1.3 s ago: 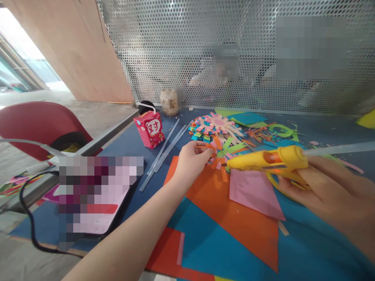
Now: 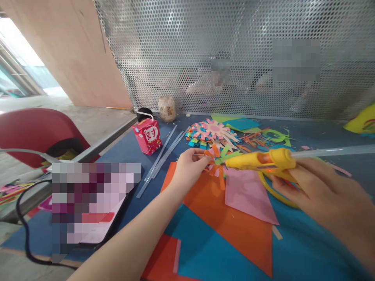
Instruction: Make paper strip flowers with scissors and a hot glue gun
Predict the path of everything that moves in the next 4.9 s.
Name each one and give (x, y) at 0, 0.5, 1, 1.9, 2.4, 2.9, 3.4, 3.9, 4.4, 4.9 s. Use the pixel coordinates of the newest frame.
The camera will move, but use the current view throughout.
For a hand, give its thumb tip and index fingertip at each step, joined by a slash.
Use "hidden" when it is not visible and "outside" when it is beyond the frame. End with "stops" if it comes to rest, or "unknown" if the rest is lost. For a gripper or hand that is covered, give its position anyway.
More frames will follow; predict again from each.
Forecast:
yellow hot glue gun: (267, 161) (298, 141) (311, 155) (317, 160) stops
orange, pink and green paper flower: (218, 159) (217, 159) (222, 159) (253, 162) (256, 168) (262, 184) (262, 187) (267, 187) (264, 189) (261, 186)
left hand: (212, 157)/(210, 155) (210, 156)/(207, 153) (214, 156)/(211, 156) (224, 154)/(232, 163) (247, 188)/(269, 166) (255, 189)/(265, 156) (253, 193)/(258, 160) (250, 189)/(268, 180) (253, 191)/(273, 186) (256, 189)/(261, 174)
right hand: (276, 176)/(277, 173) (293, 159)/(311, 145) (303, 154)/(312, 155) (268, 169)/(265, 169) (268, 176)/(270, 180) (272, 187)/(275, 190) (274, 190)/(272, 191) (286, 192)/(276, 190) (279, 195)/(270, 190) (272, 193)/(265, 187)

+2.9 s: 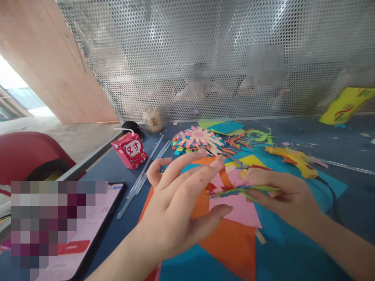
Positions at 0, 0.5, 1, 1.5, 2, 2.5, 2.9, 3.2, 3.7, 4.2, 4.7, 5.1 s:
orange, pink and green paper flower: (236, 190) (232, 195) (235, 195) (235, 197) (233, 194) (230, 192) (221, 198) (225, 192) (219, 182) (228, 194) (228, 194) (230, 188)
left hand: (223, 199)/(223, 167) (223, 203)/(220, 170) (219, 199)/(230, 189) (220, 202)/(233, 195) (222, 200)/(220, 185) (215, 193)/(216, 175) (209, 179)/(202, 158) (191, 157)/(194, 153) (215, 186)/(203, 162) (220, 200)/(226, 170) (219, 198)/(221, 169) (210, 191)/(225, 175)
right hand: (245, 192)/(246, 196) (247, 196)/(243, 198) (255, 198)/(247, 196) (253, 200)/(245, 195) (249, 198)/(242, 192) (246, 198)/(241, 195) (240, 200)/(239, 204) (237, 192)/(237, 199) (242, 184)/(235, 168) (246, 190)/(238, 186) (246, 191)/(244, 189) (249, 194)/(243, 191)

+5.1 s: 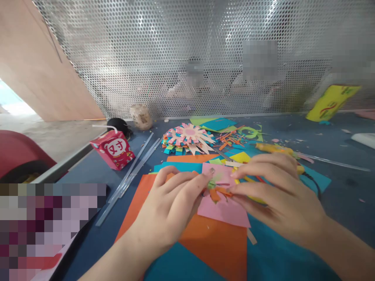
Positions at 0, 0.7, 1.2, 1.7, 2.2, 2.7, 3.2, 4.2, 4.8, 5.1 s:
orange, pink and green paper flower: (218, 190) (218, 187) (218, 187) (216, 192) (224, 211) (224, 212) (223, 213) (212, 186) (211, 182) (212, 177)
left hand: (197, 192)/(211, 176) (200, 197)/(214, 182) (200, 195)/(214, 179) (202, 193)/(205, 166) (219, 210)/(207, 176) (220, 213)/(210, 180) (220, 213)/(210, 180) (213, 186)/(197, 169) (207, 180)/(194, 163) (212, 188)/(199, 167)
right hand: (237, 194)/(231, 192) (236, 196)/(231, 194) (235, 196)/(227, 191) (236, 188)/(233, 189) (233, 179)/(227, 187) (231, 186)/(229, 192) (228, 185)/(227, 191) (231, 172)/(226, 177) (224, 188)/(230, 198) (223, 185)/(228, 195)

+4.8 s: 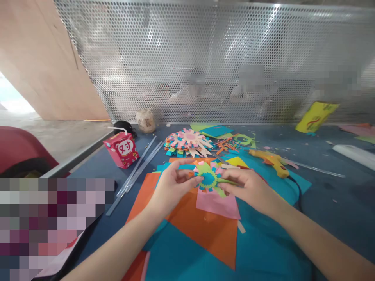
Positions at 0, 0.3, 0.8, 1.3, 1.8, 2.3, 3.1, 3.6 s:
orange, pink and green paper flower: (209, 179) (209, 175) (212, 176) (215, 173) (218, 171) (228, 205) (241, 192) (228, 177)
left hand: (206, 176)/(195, 163) (209, 182)/(199, 166) (214, 193)/(202, 171) (210, 188)/(200, 169) (207, 185)/(201, 168) (204, 194)/(203, 169) (208, 194)/(205, 178) (207, 192)/(203, 170)
right hand: (219, 184)/(224, 192) (218, 182)/(222, 190) (214, 181)/(219, 184) (217, 178)/(222, 180) (220, 179)/(220, 179) (236, 198)/(227, 199) (233, 194)/(230, 190) (219, 189)/(218, 183)

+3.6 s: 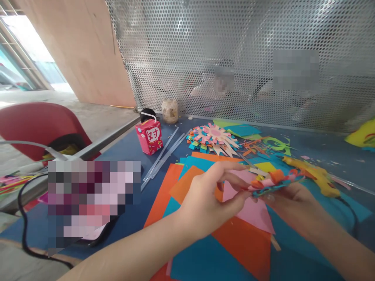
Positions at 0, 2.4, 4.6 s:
orange, pink and green paper flower: (274, 183) (261, 171) (241, 192)
left hand: (246, 196)/(245, 171) (206, 151)/(202, 144) (243, 244)/(257, 214)
right hand: (257, 195)/(254, 187) (265, 183)/(266, 185) (256, 183)/(244, 184)

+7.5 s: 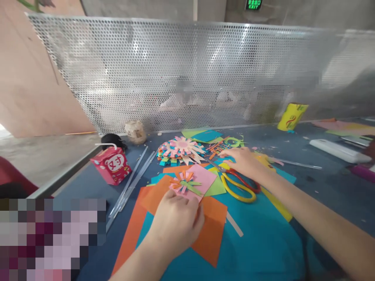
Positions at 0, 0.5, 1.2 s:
left hand: (196, 204)/(193, 214) (194, 206)/(192, 214) (195, 201)/(196, 206)
right hand: (225, 159)/(218, 156) (210, 160)/(206, 152) (214, 134)/(218, 131)

